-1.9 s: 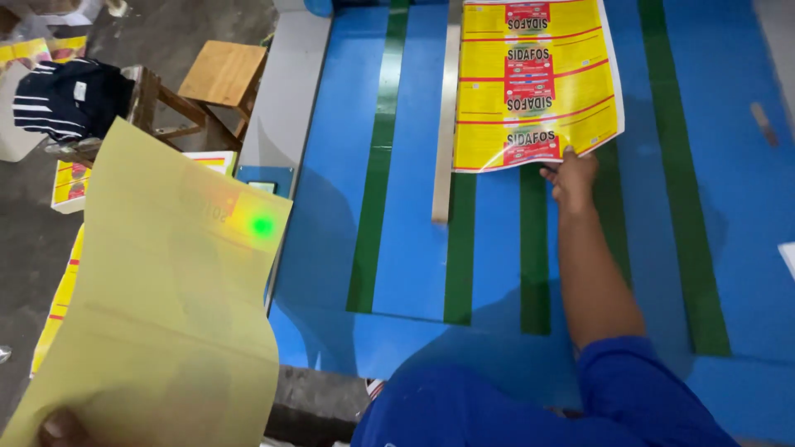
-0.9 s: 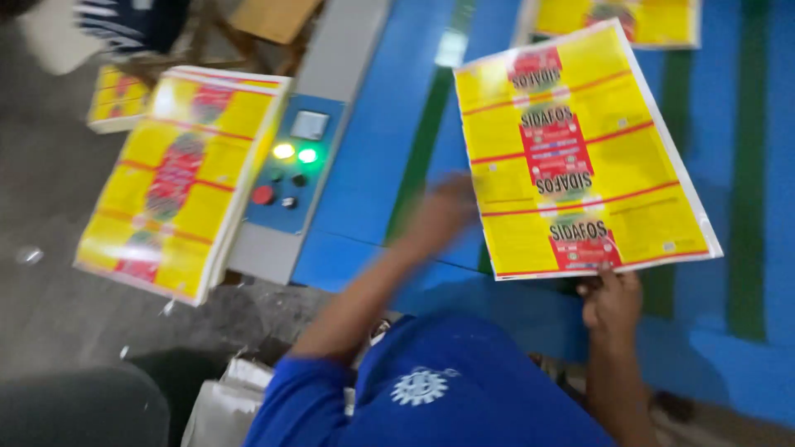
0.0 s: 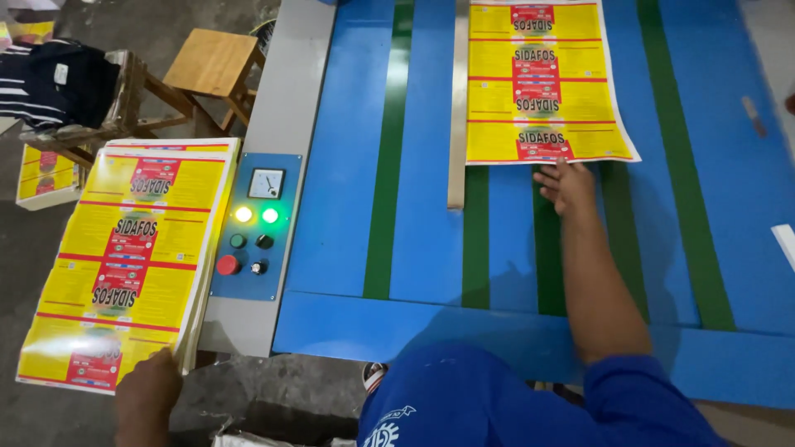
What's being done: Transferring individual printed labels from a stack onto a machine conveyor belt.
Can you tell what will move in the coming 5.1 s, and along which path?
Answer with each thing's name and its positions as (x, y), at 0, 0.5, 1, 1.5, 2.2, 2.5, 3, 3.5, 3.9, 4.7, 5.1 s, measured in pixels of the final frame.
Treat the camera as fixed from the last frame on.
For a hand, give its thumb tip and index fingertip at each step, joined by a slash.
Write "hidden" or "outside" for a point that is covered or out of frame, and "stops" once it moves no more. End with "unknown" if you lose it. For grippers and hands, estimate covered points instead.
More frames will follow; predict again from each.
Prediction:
yellow SIDAFOS label sheet: (537, 81) (500, 83) (500, 83) hidden hidden hidden hidden hidden hidden hidden hidden
yellow SIDAFOS label sheet: (124, 261) (155, 285) (425, 216) (554, 166) (576, 89) (576, 89) (576, 89) hidden hidden hidden hidden
yellow SIDAFOS label sheet: hidden (107, 289) (107, 289) (107, 289) (156, 264) (198, 264) (444, 199) (555, 143) (546, 99) (551, 92) hidden
yellow SIDAFOS label sheet: hidden hidden hidden hidden hidden (223, 292) (223, 292) (223, 292) (173, 275) (358, 231) (562, 170)
left hand: (194, 320)/(177, 323) (252, 309)/(247, 308) (366, 284)/(353, 262) (190, 365)/(171, 362) (129, 407)/(120, 404) (223, 335)/(218, 338) (438, 257)/(422, 232) (204, 346)/(174, 347) (154, 403)/(139, 390) (461, 256)/(446, 250) (232, 306)/(185, 310)
right hand: (559, 163)/(553, 160) (467, 279)/(461, 263) (538, 267)/(540, 254) (608, 251)/(611, 239) (590, 201)/(599, 191) (518, 261)/(516, 245) (541, 266)/(536, 263) (613, 235)/(610, 229) (595, 174)/(588, 172) (450, 283)/(442, 277) (626, 274)/(624, 270)

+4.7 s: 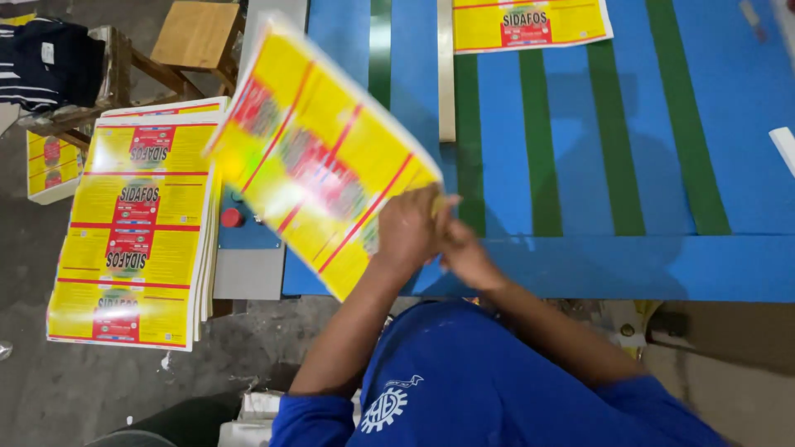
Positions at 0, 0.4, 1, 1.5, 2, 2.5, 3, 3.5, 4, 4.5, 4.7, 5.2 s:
yellow SIDAFOS label sheet: (320, 171) (543, 107) (527, 54) (528, 21) (528, 21) hidden hidden hidden hidden hidden hidden hidden
yellow SIDAFOS label sheet: (132, 227) (132, 227) (132, 227) (147, 242) (343, 190) (551, 121) (528, 61) (532, 33) (532, 33) hidden hidden hidden
yellow SIDAFOS label sheet: hidden hidden hidden (127, 223) (127, 223) (127, 223) (127, 223) (170, 230) (377, 178) (539, 123) (529, 89) (517, 40)
yellow SIDAFOS label sheet: hidden hidden hidden hidden hidden hidden hidden (113, 254) (113, 254) (113, 254) (113, 254) (96, 226)
left hand: (441, 203)/(425, 198) (220, 272)/(172, 278) (190, 319)/(168, 315) (207, 304)/(195, 307) (420, 214)/(408, 197) (202, 300)/(168, 305) (188, 331)/(178, 330) (230, 277)/(222, 281) (395, 223)/(381, 205) (202, 296)/(159, 300) (196, 309)/(161, 301) (161, 312)/(155, 323)
right hand: (434, 234)/(427, 229) (612, 215)/(610, 212) (580, 136)/(575, 133) (528, 194)/(533, 179) (460, 235)/(454, 229) (616, 225)/(612, 220) (579, 144)/(575, 140) (494, 226)/(494, 209) (498, 232)/(492, 233) (609, 225)/(603, 221) (587, 184)/(582, 180) (579, 186)/(595, 173)

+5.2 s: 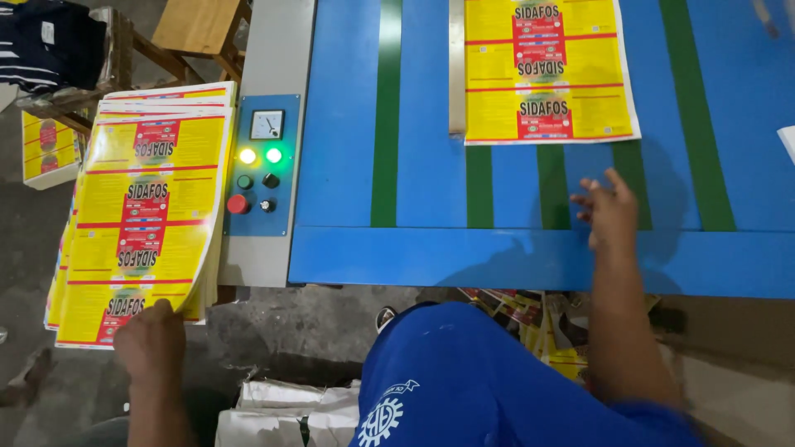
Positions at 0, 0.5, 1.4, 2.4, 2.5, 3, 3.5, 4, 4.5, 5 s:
yellow SIDAFOS label sheet: (142, 225) (285, 225) (538, 120) (517, 57) (517, 57) hidden hidden hidden hidden hidden
yellow SIDAFOS label sheet: hidden (111, 220) (127, 212) (276, 243) (272, 252) (195, 250) (229, 254) (307, 237) (442, 202) (528, 184)
yellow SIDAFOS label sheet: hidden hidden hidden hidden (390, 268) (457, 153) (572, 149) (547, 64) (536, 29) (536, 29)
left hand: (174, 311)/(169, 322) (411, 237)/(402, 229) (173, 324)/(166, 331) (393, 209)/(383, 220) (390, 214)/(385, 216) (73, 352)/(77, 348) (118, 345)/(121, 336) (241, 274)/(233, 273) (578, 195)/(574, 183) (291, 241)/(291, 237)
right hand: (592, 185)/(607, 171) (416, 274)/(416, 250) (603, 218)/(596, 214) (402, 273)/(401, 239) (409, 257)/(405, 243) (584, 236)/(583, 231) (659, 255)/(656, 249) (625, 148)/(617, 148) (528, 255)/(529, 241) (613, 270)/(612, 258)

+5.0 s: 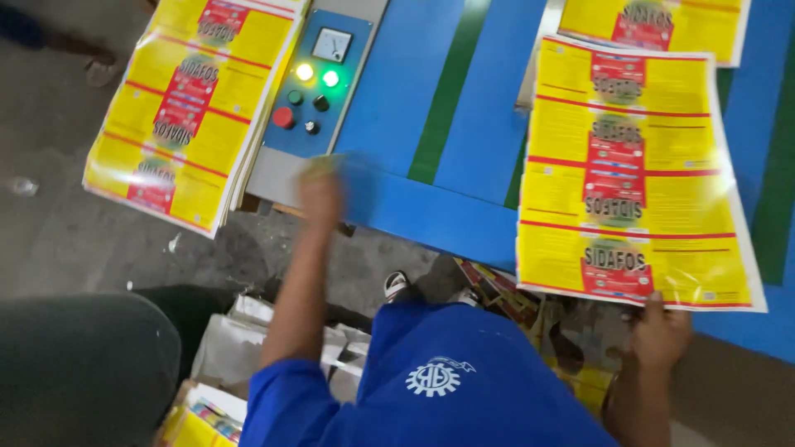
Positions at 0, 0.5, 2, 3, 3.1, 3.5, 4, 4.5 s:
yellow SIDAFOS label sheet: (616, 170) (616, 93) outside outside outside outside hidden hidden
yellow SIDAFOS label sheet: (185, 102) (185, 102) (612, 200) (694, 91) (693, 77) (693, 32) (693, 32) hidden
yellow SIDAFOS label sheet: hidden hidden (187, 134) (198, 134) (198, 140) (239, 148) (420, 163) (639, 174)
left hand: (337, 178)/(338, 175) (218, 232)/(209, 235) (227, 259)/(193, 246) (194, 253)/(186, 261) (190, 254)/(183, 261) (296, 236)/(295, 228) (434, 219)/(426, 199) (225, 237)/(202, 229)
right hand: (653, 290)/(656, 278) (633, 222)/(632, 214) (660, 314)/(658, 313) (671, 199)/(668, 191) (676, 176)/(672, 169) (592, 220)/(590, 209) (530, 241)/(527, 238) (679, 316)/(680, 309)

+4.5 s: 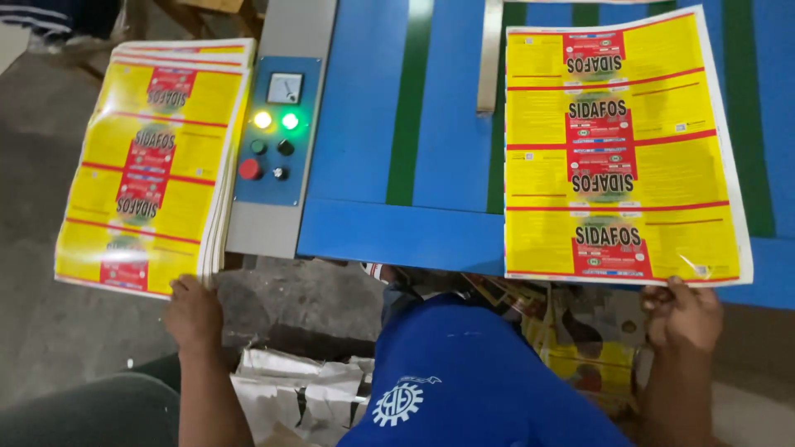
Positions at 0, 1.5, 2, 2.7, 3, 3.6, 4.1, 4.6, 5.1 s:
yellow SIDAFOS label sheet: (601, 147) outside hidden hidden hidden hidden hidden hidden hidden
yellow SIDAFOS label sheet: (145, 174) (371, 163) (643, 127) (621, 37) (621, 37) (621, 37) hidden hidden hidden
yellow SIDAFOS label sheet: hidden (157, 214) (167, 184) (206, 204) (350, 212) (572, 150) (599, 137) (600, 60) (607, 23)
yellow SIDAFOS label sheet: hidden hidden hidden (135, 204) (135, 204) (135, 204) (135, 204) (182, 197) (270, 244)
left hand: (211, 287)/(186, 284) (466, 230)/(452, 202) (242, 281)/(207, 283) (256, 264)/(248, 262) (444, 208)/(439, 207) (220, 265)/(177, 268) (232, 275)/(191, 277) (214, 289)/(214, 295) (364, 240)/(361, 243)
right hand: (669, 275)/(669, 267) (481, 233)/(477, 220) (680, 251)/(684, 240) (642, 171)/(636, 165) (466, 254)/(464, 232) (655, 260)/(651, 255) (658, 249)/(654, 245) (650, 168)/(653, 157) (491, 252)/(489, 234)

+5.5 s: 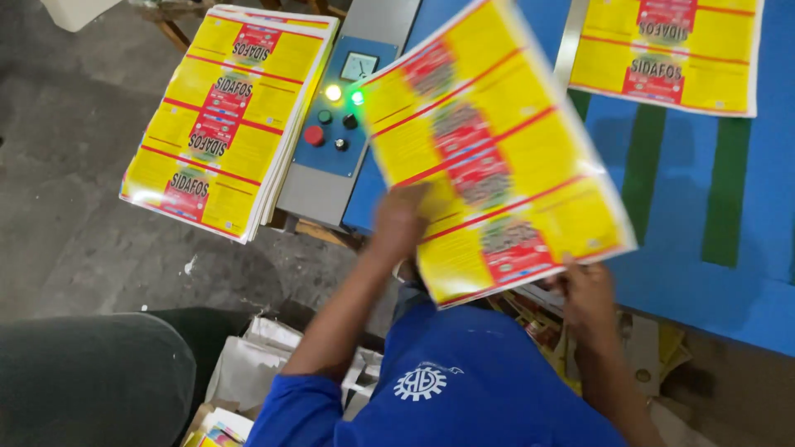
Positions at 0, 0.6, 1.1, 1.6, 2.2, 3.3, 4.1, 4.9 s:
yellow SIDAFOS label sheet: (472, 155) (636, 164) (647, 92) (659, 53) (659, 53) hidden hidden hidden
yellow SIDAFOS label sheet: (220, 117) (220, 117) (229, 128) (359, 178) (618, 156) (683, 45) (683, 45) hidden
yellow SIDAFOS label sheet: hidden hidden hidden (215, 125) (215, 125) (238, 138) (535, 157) (627, 138)
left hand: (426, 210)/(424, 193) (247, 232)/(221, 230) (232, 239)/(227, 244) (461, 226)/(454, 223) (268, 213)/(239, 212) (266, 223)/(264, 226) (338, 199)/(336, 196) (230, 238)/(228, 247)
right hand: (566, 255)/(558, 259) (680, 297)/(676, 294) (682, 203)/(682, 197) (483, 257)/(483, 237) (683, 291)/(683, 287) (658, 226)/(657, 219) (619, 267)/(615, 265) (672, 260)/(670, 255)

